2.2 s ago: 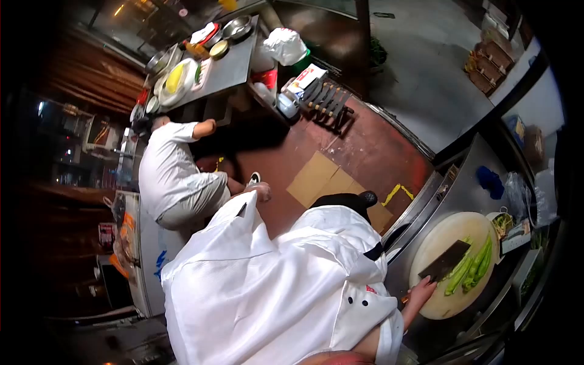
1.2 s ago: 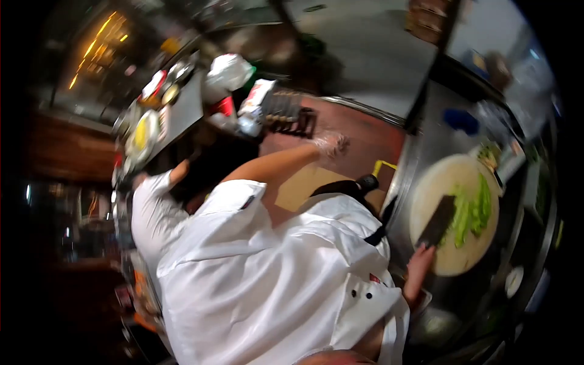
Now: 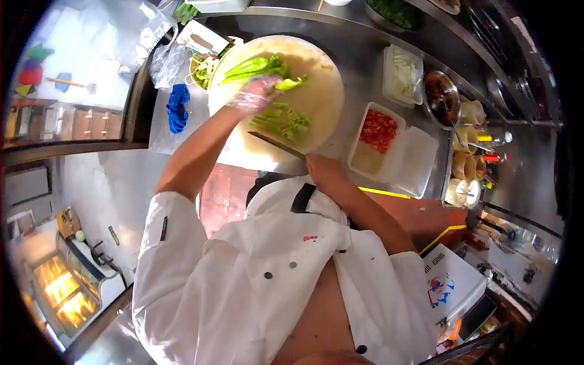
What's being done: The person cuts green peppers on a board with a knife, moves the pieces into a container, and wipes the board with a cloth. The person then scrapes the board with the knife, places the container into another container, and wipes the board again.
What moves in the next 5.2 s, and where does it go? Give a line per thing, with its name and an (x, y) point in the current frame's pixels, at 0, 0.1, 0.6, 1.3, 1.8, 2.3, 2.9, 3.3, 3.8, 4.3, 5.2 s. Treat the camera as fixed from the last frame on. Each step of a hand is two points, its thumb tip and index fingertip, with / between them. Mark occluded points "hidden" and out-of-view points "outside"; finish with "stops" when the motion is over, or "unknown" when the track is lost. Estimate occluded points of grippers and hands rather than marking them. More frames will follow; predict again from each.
cleaver: (280, 146) (282, 142) (293, 114) (260, 121) (310, 137) (294, 156) (312, 137) (282, 122) (253, 122) (324, 148) (327, 109)
green pepper half: (285, 84) (267, 89) (278, 131) (266, 123) (269, 122) hidden hidden hidden hidden hidden hidden
green pepper half: hidden (288, 84) (288, 84) (288, 84) (288, 84) (295, 81) (277, 122) (268, 129) (261, 127) (270, 129) hidden
left hand: (277, 95)/(280, 84) (266, 98)/(268, 88) (272, 133)/(276, 125) (265, 135)/(267, 128) (265, 135)/(267, 127) (291, 94)/(290, 82) (264, 128)/(273, 120) (261, 136)/(262, 129) (263, 136)/(262, 129) (266, 138)/(263, 124) (275, 104)/(264, 80)
right hand: (310, 165)/(313, 163) (311, 159)/(314, 158) (318, 128)/(320, 126) (293, 138)/(295, 136) (343, 151)/(345, 150) (329, 168)/(331, 168) (323, 146)/(325, 144) (314, 136)/(317, 135) (287, 137)/(289, 134) (358, 162)/(360, 161) (324, 138)/(332, 136)

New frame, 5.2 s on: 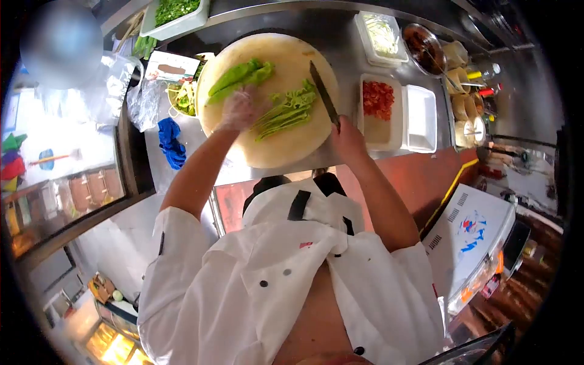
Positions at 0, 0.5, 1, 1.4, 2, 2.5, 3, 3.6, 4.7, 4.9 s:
cleaver: (325, 96) (326, 95) (336, 110) (328, 95) (316, 97) (310, 94) (303, 96) (298, 97) (288, 105) (285, 104)
left hand: (271, 107)/(251, 86) (288, 110)/(284, 87) (294, 82)/(297, 77) (281, 86)/(282, 73) (284, 98)/(287, 76) (298, 115)/(289, 80) (295, 113)/(295, 93) (288, 114)/(289, 90) (279, 124)/(279, 104) (280, 126)/(280, 104)
right hand: (332, 126)/(339, 121) (331, 125)/(338, 121) (341, 138)/(345, 137) (333, 124)/(338, 121) (325, 127)/(330, 122) (318, 124)/(323, 120) (314, 129)/(320, 128) (311, 130)/(317, 130) (307, 138)/(312, 136) (302, 137)/(307, 134)

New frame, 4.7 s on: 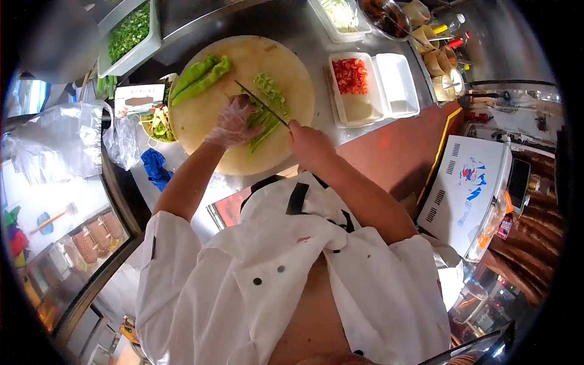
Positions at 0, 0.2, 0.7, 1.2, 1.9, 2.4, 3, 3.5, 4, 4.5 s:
cleaver: (264, 106) (260, 105) (258, 110) (255, 113) (245, 124) (240, 126) (235, 127) (233, 137) (228, 145) (218, 148)
left hand: (260, 127)/(254, 107) (261, 129)/(255, 106) (259, 137)/(254, 115) (255, 143)/(251, 119) (250, 148)/(249, 133) (248, 153)/(245, 137) (244, 156)/(242, 146) (238, 158)/(237, 151) (232, 164)/(231, 156) (229, 167)/(227, 160)
right hand: (291, 134)/(295, 130) (285, 133)/(290, 129) (284, 140)/(288, 135) (281, 140)/(285, 136) (273, 150)/(277, 146) (268, 152)/(273, 148) (262, 153)/(267, 148) (260, 160)/(265, 155) (258, 168)/(263, 163) (250, 168)/(254, 163)

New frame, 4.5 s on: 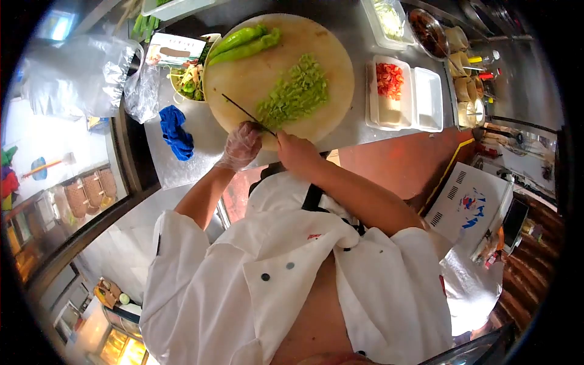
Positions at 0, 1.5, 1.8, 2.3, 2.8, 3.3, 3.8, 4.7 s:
cleaver: (252, 117) (342, 112) (310, 112) (313, 117) (393, 135) (434, 157) (404, 125) (321, 85)
pile of cut green pepper: (295, 92) (300, 88) (296, 82) (298, 83) (394, 109) stops
left hand: (257, 139)/(259, 131) (320, 117)/(305, 82) (318, 107)/(313, 86) (321, 103)/(315, 89) (408, 124)/(406, 111) (397, 98)/(388, 90) (286, 94)/(283, 86) (299, 104)/(294, 73)
right hand: (281, 144)/(285, 140) (349, 138)/(350, 142) (310, 138)/(313, 140) (313, 142)/(313, 140) (384, 157)/(386, 158) (436, 171)/(436, 178) (409, 152)/(409, 156) (330, 112)/(333, 113)

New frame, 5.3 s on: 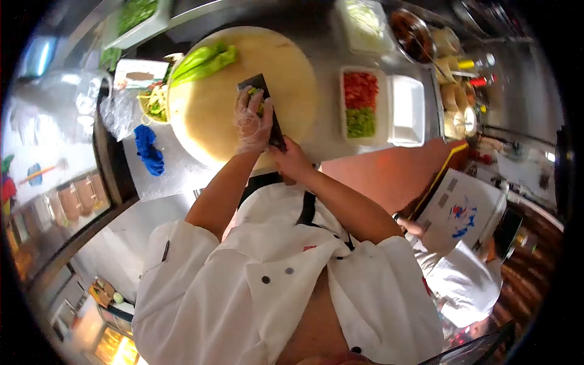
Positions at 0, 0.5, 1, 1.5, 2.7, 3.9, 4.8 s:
cleaver: (268, 117) (396, 123) (388, 136) (319, 127) (300, 115) (264, 134) (247, 133)
long green pepper: (208, 68) (208, 68) (208, 68) (218, 65) (254, 126) stops
left hand: (271, 102)/(262, 92) (381, 124)/(386, 118) (251, 81)/(248, 70) (213, 74)/(212, 66) (261, 141)/(263, 119) (265, 142)/(262, 115) (227, 145)/(213, 122)
right hand: (272, 148)/(272, 143) (387, 151)/(387, 149) (391, 163)/(389, 167) (329, 152)/(332, 157) (307, 140)/(315, 139) (268, 154)/(274, 154) (252, 153)/(262, 156)

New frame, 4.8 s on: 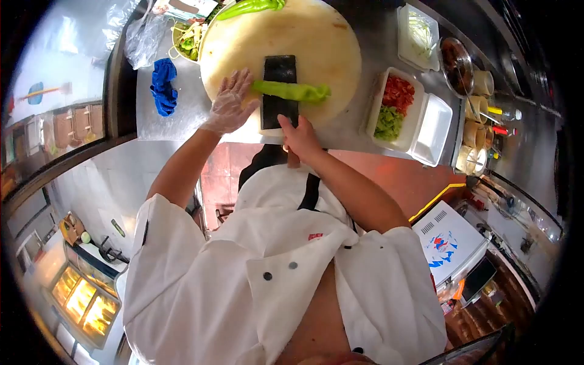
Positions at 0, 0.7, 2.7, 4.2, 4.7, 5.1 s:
cleaver: (280, 97) (254, 75) (381, 135) (375, 140) (365, 128) (364, 127)
long green pepper: (285, 90) (287, 85) (272, 60) stops
left hand: (256, 101)/(249, 74) (249, 92)/(253, 77) (203, 32)/(204, 29) (257, 71)/(256, 68) (303, 94)/(307, 89) (311, 100)/(311, 97)
right hand: (279, 118)/(287, 125) (245, 106)/(257, 106) (378, 157)/(379, 163) (370, 164)/(372, 170) (359, 150)/(362, 156) (358, 149)/(362, 155)

